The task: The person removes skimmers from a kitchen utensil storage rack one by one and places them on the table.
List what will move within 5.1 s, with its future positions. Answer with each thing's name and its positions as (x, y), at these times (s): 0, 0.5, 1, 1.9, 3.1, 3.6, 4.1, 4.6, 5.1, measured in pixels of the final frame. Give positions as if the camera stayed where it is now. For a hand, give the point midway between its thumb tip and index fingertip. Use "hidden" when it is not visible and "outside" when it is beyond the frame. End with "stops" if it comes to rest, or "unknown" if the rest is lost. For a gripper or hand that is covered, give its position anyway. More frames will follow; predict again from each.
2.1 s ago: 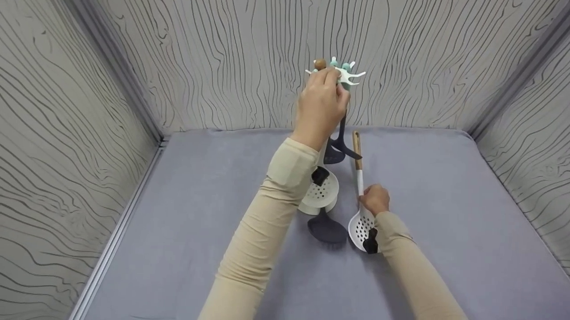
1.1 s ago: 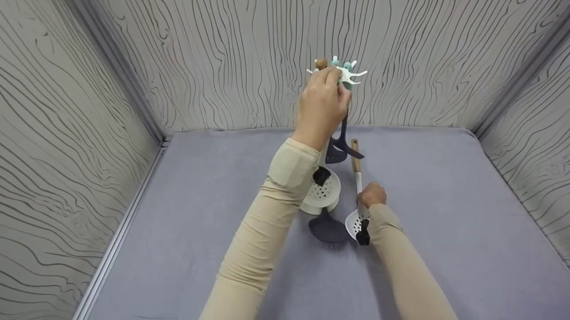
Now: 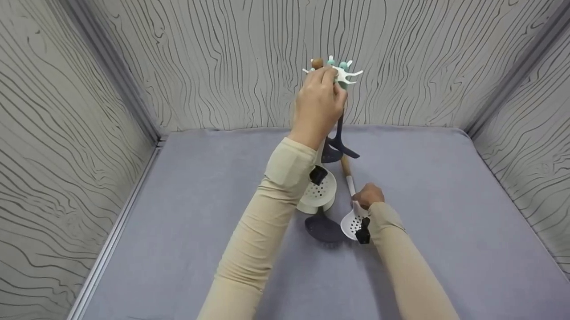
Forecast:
white skimmer with wooden handle: (354, 197) (353, 199) (349, 222) stops
cream skimmer with teal handle: (319, 161) (319, 161) (319, 161) (319, 154) (319, 155) (322, 155) (322, 155) (325, 155) (331, 156)
right hand: (363, 207) (362, 204) (367, 195) (361, 189) (347, 185) (344, 177) (337, 168) (329, 164) (333, 163)

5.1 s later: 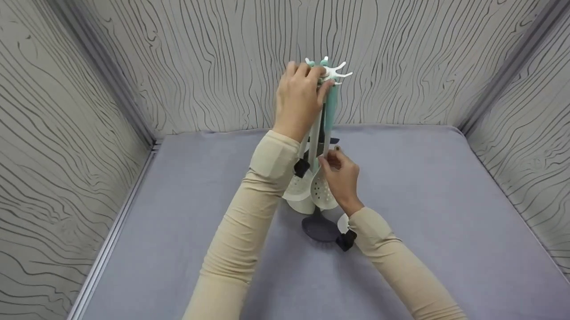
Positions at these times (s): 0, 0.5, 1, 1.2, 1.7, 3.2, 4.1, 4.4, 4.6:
cream skimmer with teal handle: (326, 156) (328, 155) (332, 155) (332, 155) (335, 158) (366, 166) (390, 171) (394, 172) (396, 173)
right hand: (328, 163) (330, 164) (334, 162) (335, 163) (338, 166) (369, 174) (393, 178) (397, 180) (400, 180)

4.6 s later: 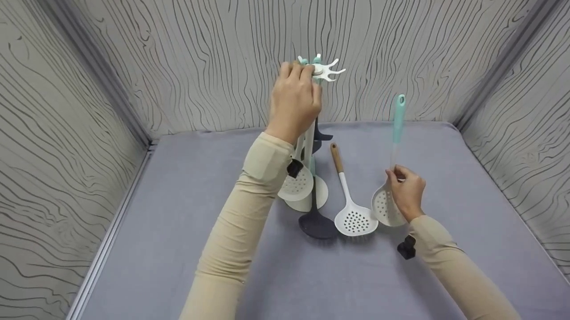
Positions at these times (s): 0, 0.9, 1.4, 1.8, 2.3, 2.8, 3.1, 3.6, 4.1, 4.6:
cream skimmer with teal handle: (392, 170) (400, 178) (398, 181) (395, 183) (389, 188) (388, 191) (386, 193) (383, 194) stops
right hand: (395, 177) (404, 184) (402, 187) (401, 190) (395, 196) (395, 200) (394, 203) (392, 208) stops

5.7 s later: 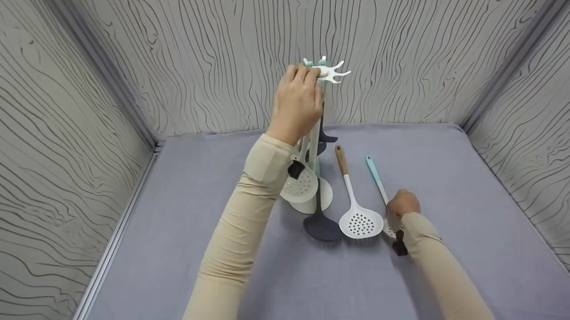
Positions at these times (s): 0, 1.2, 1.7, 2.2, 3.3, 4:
cream skimmer with teal handle: (304, 154) (304, 153) (305, 153) (309, 154) (315, 155) (319, 156)
right hand: (401, 215) (399, 210) (397, 209) (395, 209) (388, 206) (376, 202)

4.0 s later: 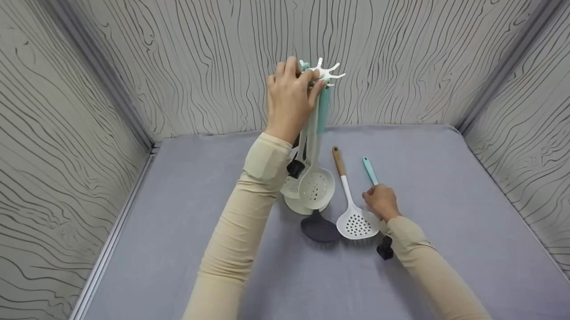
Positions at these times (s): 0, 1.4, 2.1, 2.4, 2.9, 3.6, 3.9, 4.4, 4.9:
right hand: (373, 203) (357, 195) (345, 189) (342, 186) (335, 184) (331, 175) (328, 169) (323, 164) (323, 164)

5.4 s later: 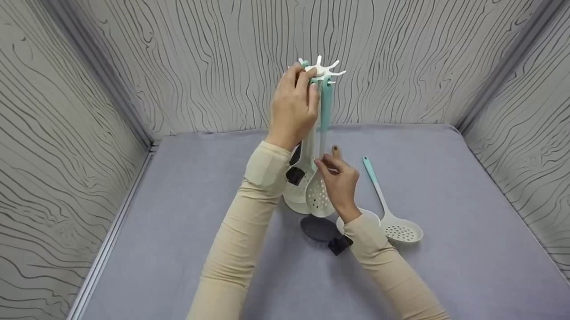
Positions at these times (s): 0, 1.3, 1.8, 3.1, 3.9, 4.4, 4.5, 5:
cream skimmer with teal handle: (322, 160) (328, 164) (332, 171) (371, 183) (401, 183) (417, 182) (419, 182) (427, 182)
right hand: (324, 166) (330, 171) (334, 179) (371, 192) (402, 191) (417, 190) (419, 190) (430, 190)

